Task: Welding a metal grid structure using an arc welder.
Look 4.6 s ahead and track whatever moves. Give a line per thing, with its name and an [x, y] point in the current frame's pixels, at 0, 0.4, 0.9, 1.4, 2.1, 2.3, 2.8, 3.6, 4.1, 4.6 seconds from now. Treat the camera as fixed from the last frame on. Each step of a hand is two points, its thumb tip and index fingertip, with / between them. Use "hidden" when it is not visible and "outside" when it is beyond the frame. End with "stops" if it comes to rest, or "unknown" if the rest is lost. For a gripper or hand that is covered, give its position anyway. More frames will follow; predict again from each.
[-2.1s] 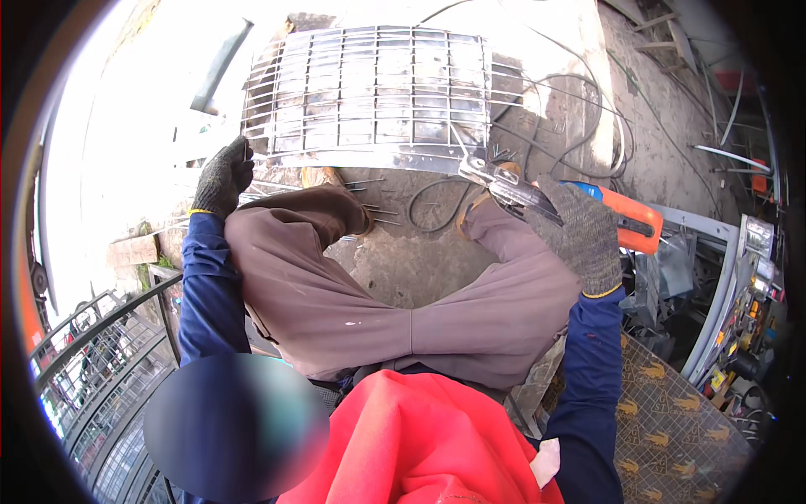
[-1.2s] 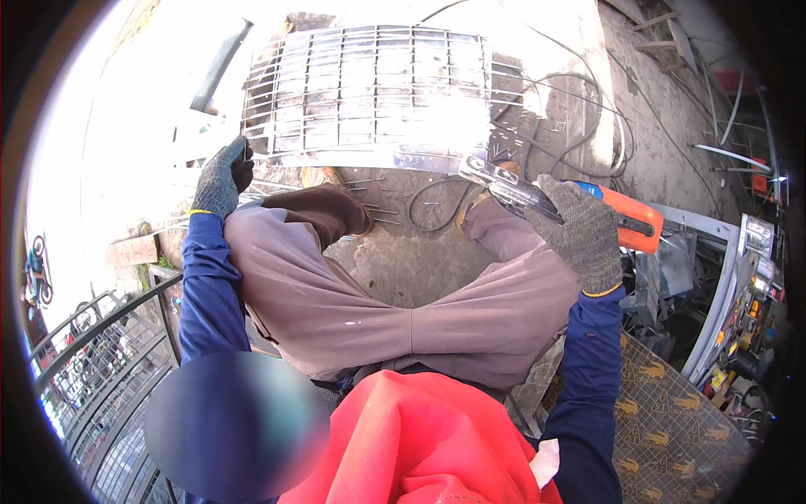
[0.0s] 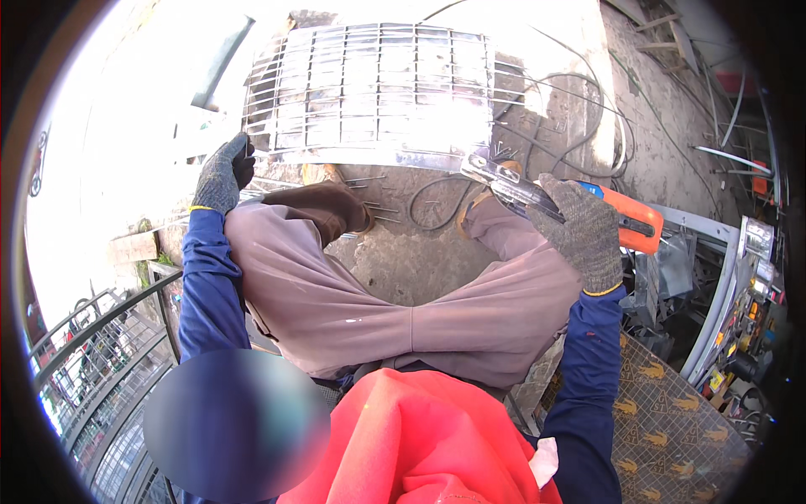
electrode holder with orange and blue handle: [562, 203] [561, 203] [560, 203] [564, 202] [560, 199] [561, 199] [559, 200] [538, 199] stops
right hand: [537, 213]/[547, 182] [539, 211]/[547, 181] [539, 212]/[545, 180] [539, 210]/[549, 178] [539, 209]/[547, 180] [540, 210]/[547, 181] [537, 211]/[547, 176] [508, 211]/[510, 177] [505, 205]/[508, 169] [503, 202]/[507, 166]

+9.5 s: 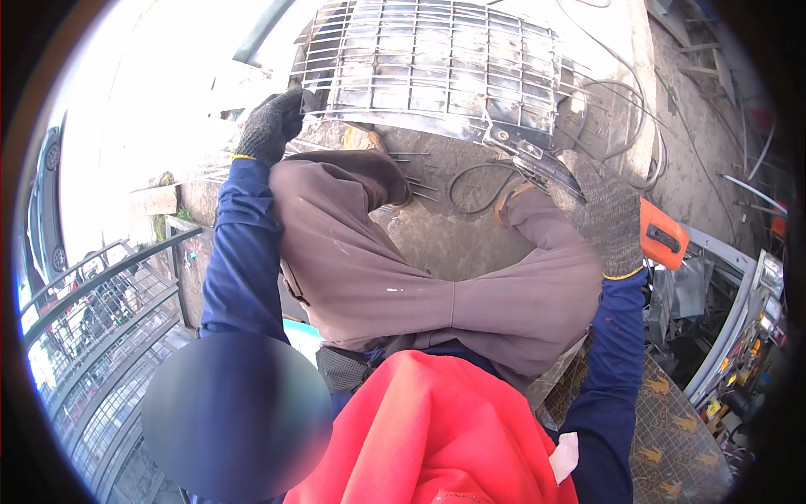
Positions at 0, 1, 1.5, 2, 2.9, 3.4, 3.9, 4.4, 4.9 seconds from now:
electrode holder with orange and blue handle: [588, 195] [578, 188] stops
right hand: [562, 188]/[568, 155] [542, 184]/[546, 147] [539, 184]/[541, 144] [540, 183]/[544, 145] [537, 180]/[544, 148] stops

